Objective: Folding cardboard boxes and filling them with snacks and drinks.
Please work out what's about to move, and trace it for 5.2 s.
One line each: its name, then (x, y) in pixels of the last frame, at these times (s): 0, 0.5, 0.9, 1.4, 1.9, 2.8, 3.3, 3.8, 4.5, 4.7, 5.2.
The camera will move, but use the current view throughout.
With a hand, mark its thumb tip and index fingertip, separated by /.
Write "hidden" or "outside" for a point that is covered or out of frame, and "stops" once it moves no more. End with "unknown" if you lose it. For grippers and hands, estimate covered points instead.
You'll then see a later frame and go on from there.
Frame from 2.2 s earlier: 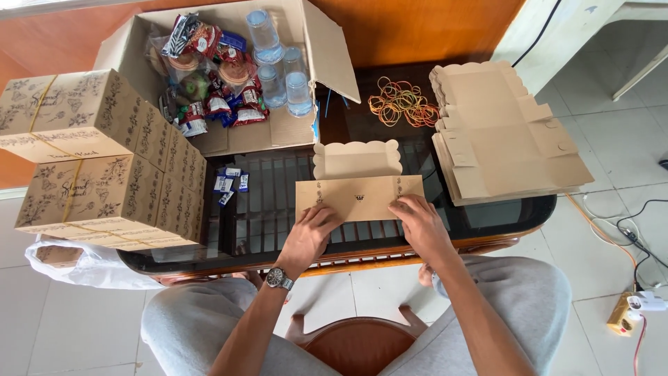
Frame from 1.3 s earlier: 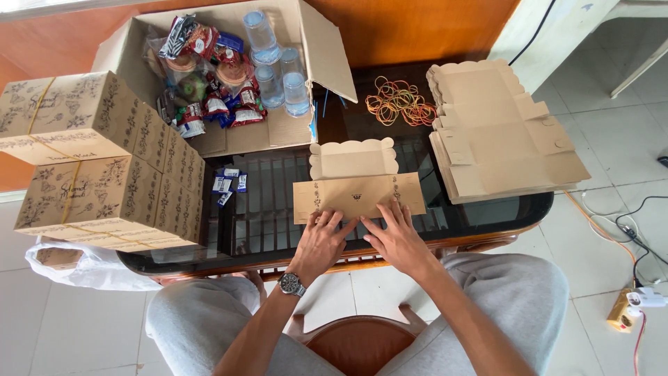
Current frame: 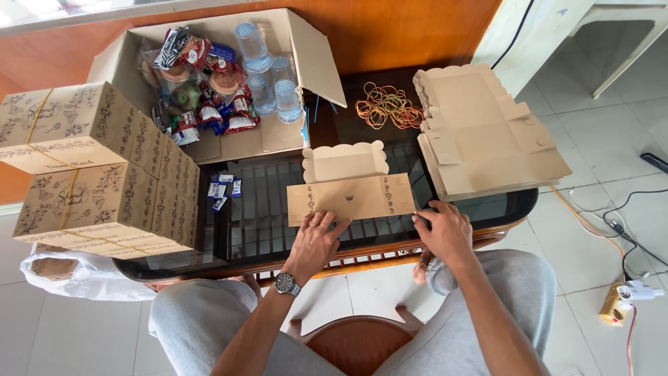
left hand: (332, 239)/(346, 224) (350, 239)/(356, 221) (359, 244)/(363, 217) (325, 242)/(331, 224) (289, 245)/(293, 230) (315, 224)/(302, 224) (331, 220)/(323, 208) (335, 232)/(326, 214) (337, 236)/(326, 191) (331, 229)/(329, 189) (327, 227)/(336, 213)
right hand: (415, 219)/(417, 215) (374, 230)/(366, 215) (376, 229)/(368, 218) (378, 229)/(370, 218) (377, 229)/(370, 220) (369, 218)/(372, 223) (367, 204)/(361, 181) (368, 207)/(359, 187) (363, 216)/(360, 178) (368, 206)/(365, 185) (372, 217)/(372, 217)

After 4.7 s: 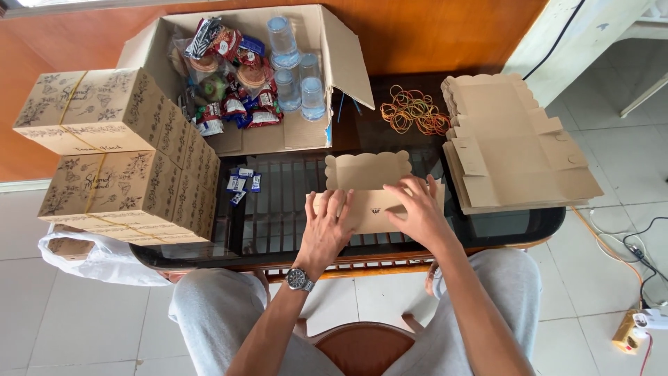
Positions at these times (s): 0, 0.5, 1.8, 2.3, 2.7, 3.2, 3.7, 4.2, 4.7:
brown cardboard snack box blank with scalloped edge: (373, 196) (372, 199) (375, 213) stops
left hand: (349, 233)/(352, 192) (346, 231)/(358, 218) (358, 189)/(365, 150) (360, 181)/(368, 152) (365, 190)/(371, 168) (365, 187)/(357, 166) (363, 191)/(356, 164) (371, 186)/(356, 164) (402, 176)/(398, 156)
right hand: (389, 212)/(387, 191) (393, 225)/(393, 225) (384, 180)/(373, 142) (388, 181)/(376, 154) (385, 185)/(380, 164) (366, 184)/(364, 165) (363, 177)/(369, 163) (397, 183)/(401, 160) (395, 187)/(400, 163)

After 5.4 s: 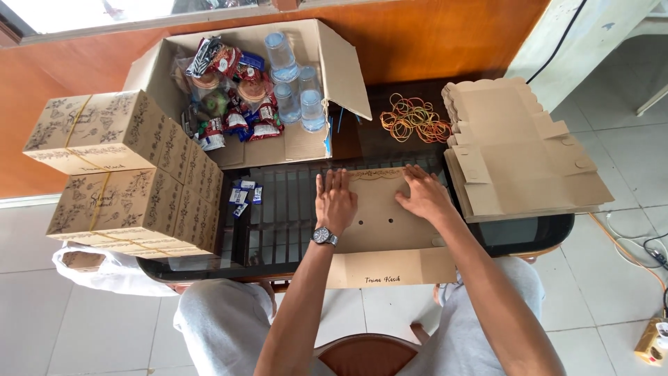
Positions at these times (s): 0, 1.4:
left hand: (351, 193)/(346, 170) (346, 199)/(330, 172)
right hand: (397, 194)/(403, 171) (369, 182)/(370, 168)

